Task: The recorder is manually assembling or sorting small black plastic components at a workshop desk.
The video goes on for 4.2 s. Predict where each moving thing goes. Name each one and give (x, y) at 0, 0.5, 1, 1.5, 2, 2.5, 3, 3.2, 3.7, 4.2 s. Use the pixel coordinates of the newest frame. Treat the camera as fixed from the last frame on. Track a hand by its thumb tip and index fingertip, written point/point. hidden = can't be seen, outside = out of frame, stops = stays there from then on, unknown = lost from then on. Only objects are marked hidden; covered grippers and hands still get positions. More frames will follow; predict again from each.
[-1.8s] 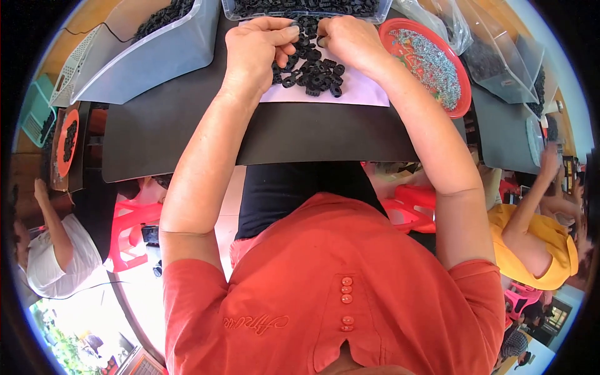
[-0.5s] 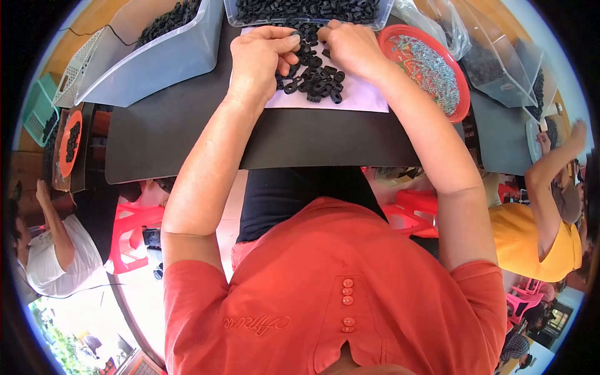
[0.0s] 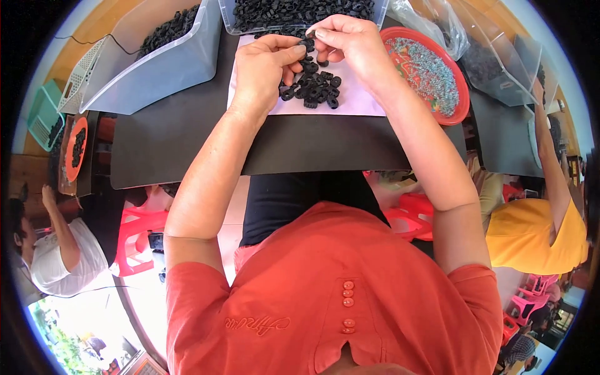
left hand: (300, 47)/(300, 45) (305, 49)/(304, 46) (306, 50)/(306, 48) (306, 50)/(306, 49) (307, 58)/(304, 57) (309, 55)/(308, 50) (306, 57)/(304, 51) (307, 56)/(305, 52) (302, 47)/(302, 45) (304, 45)/(307, 47)
right hand: (319, 30)/(310, 34) (318, 35)/(314, 37) (317, 39)/(314, 41) (318, 42)/(316, 41) (315, 51)/(318, 51) (322, 47)/(319, 43) (320, 52)/(319, 46) (317, 55)/(318, 49) (304, 60)/(309, 44) (296, 60)/(313, 50)

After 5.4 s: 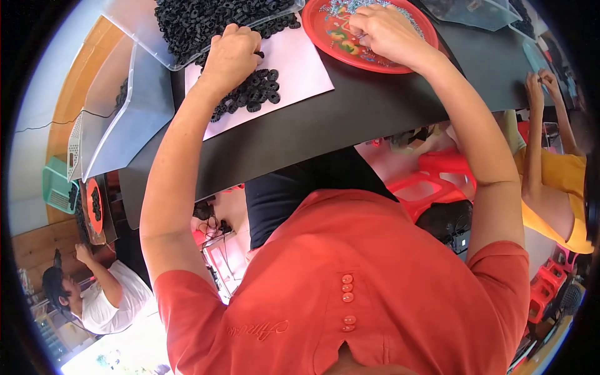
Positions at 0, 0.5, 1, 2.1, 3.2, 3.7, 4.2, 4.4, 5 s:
black plastic ring: (259, 54) (266, 41) (266, 54) (260, 58) (213, 44) (220, 45) (217, 46) (219, 48) (199, 48)
small metal pin: hidden hidden (282, 29) (260, 54) hidden hidden hidden hidden hidden
left hand: (256, 57)/(253, 50) (267, 47)/(263, 43) (265, 61)/(263, 53) (268, 66)/(261, 61) (211, 47)/(212, 40) (221, 49)/(222, 42) (217, 48)/(221, 45) (217, 49)/(222, 46) (192, 52)/(199, 47)
right hand: (362, 36)/(363, 34) (342, 40)/(340, 38) (290, 31)/(286, 28) (272, 56)/(266, 49) (262, 42)/(251, 44) (262, 49)/(254, 46) (266, 47)/(262, 43) (268, 56)/(265, 51) (209, 89)/(205, 89)

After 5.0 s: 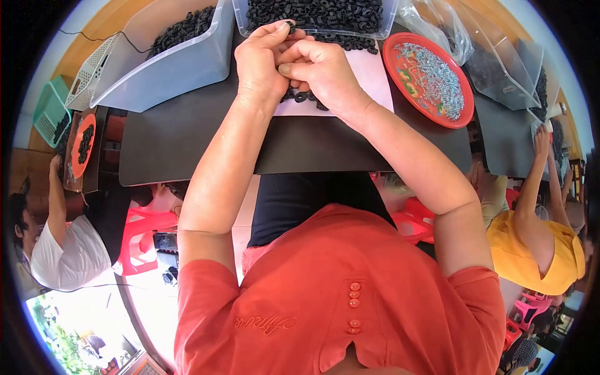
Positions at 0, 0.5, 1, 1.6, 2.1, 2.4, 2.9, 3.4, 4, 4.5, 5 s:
black plastic ring: (290, 27) (317, 36) (328, 46) (330, 51) (331, 55) (333, 57) (334, 57) (334, 60) (329, 51) (335, 53) hidden
small black plastic insert: hidden hidden (333, 39) (335, 44) (336, 50) (337, 52) hidden hidden hidden hidden hidden
left hand: (282, 27)/(289, 26) (311, 34)/(313, 31) (329, 48)/(327, 46) (332, 54)/(330, 52) (330, 58)/(330, 55) (331, 60)/(330, 58) (333, 63)/(332, 62) (333, 65)/(328, 63) (330, 57)/(328, 57) (332, 54)/(334, 60) (308, 25)/(310, 31)
right hand: (284, 70)/(279, 68) (333, 45)/(331, 46) (337, 37)/(333, 43) (341, 43)/(334, 47) (342, 53)/(341, 51) (344, 55)/(340, 52) (344, 56)/(341, 52) (343, 62)/(342, 57) (336, 66)/(335, 50) (335, 63)/(341, 50) (335, 46)/(339, 34)

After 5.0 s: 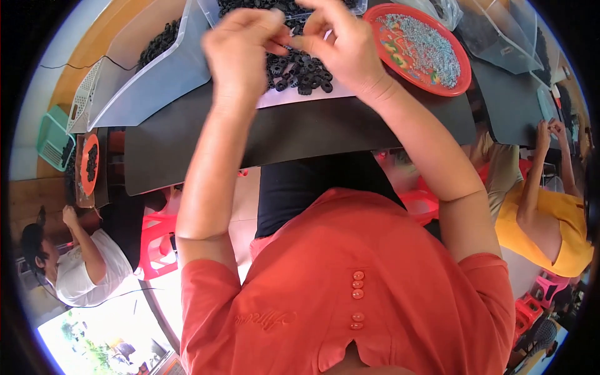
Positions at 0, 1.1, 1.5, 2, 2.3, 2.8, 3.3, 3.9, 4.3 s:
black plastic ring: hidden hidden hidden (335, 49) (335, 44) (319, 41) (265, 21) (277, 23) (290, 29)
small metal pin: hidden hidden hidden (360, 43) (339, 40) (318, 30) hidden hidden hidden
left hand: (272, 13)/(277, 19) (296, 89)/(293, 76) (319, 69)/(318, 56) (336, 53)/(337, 46) (333, 42)/(336, 42) (316, 42)/(320, 41) (264, 20)/(272, 20) (272, 23)/(275, 22) (287, 30)/(288, 30)
right hand: (304, 28)/(307, 15) (423, 34)/(425, 35) (388, 23)/(387, 22) (366, 39)/(360, 38) (345, 39)/(340, 37) (324, 30)/(320, 25) (315, 17)/(315, 15) (307, 36)/(300, 31) (309, 18)/(307, 19)

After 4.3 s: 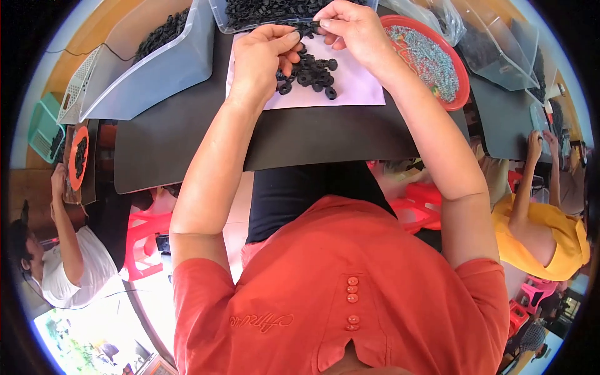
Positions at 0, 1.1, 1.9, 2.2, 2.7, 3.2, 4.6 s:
black plastic ring: (299, 32) (313, 43) (316, 48) (319, 50) (314, 44) (314, 45) (313, 50)
small black plastic insert: (316, 23) (318, 39) (321, 44) (322, 46) (319, 38) (318, 41) hidden
left hand: (296, 33)/(296, 33) (313, 45)/(313, 44) (316, 49)/(317, 49) (318, 50)/(318, 52) (314, 46)/(313, 46) (315, 49)/(314, 47) (310, 54)/(310, 52)
right hand: (319, 23)/(317, 24) (323, 36)/(321, 39) (323, 42)/(321, 41) (322, 41)/(320, 42) (322, 35)/(321, 42) (323, 38)/(324, 44) (321, 51)/(319, 46)

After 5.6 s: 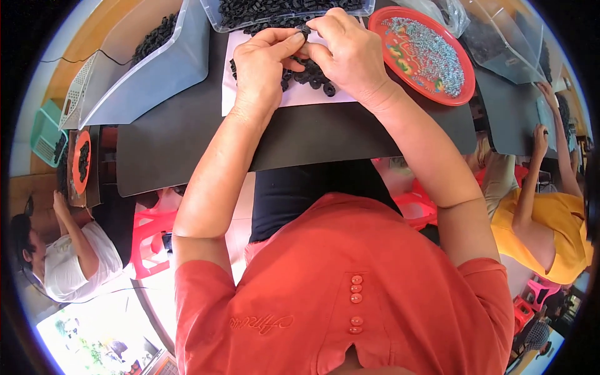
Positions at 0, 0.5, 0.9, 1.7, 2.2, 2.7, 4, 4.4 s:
black plastic ring: (304, 34) (308, 47) hidden hidden hidden hidden hidden hidden
black plastic ring: hidden hidden hidden hidden hidden (324, 42) hidden (260, 14)
left hand: (301, 35)/(303, 35) (305, 45)/(306, 52) (271, 21)/(277, 28) (299, 59)/(298, 43) (326, 59)/(322, 48) (327, 50)/(326, 37) (318, 44)/(318, 40) (260, 17)/(261, 16)
right hand: (313, 40)/(314, 26) (307, 57)/(317, 44) (318, 40)/(326, 21) (421, 49)/(421, 46) (415, 54)/(414, 47) (403, 34)/(404, 37) (326, 49)/(313, 35) (310, 76)/(311, 39)

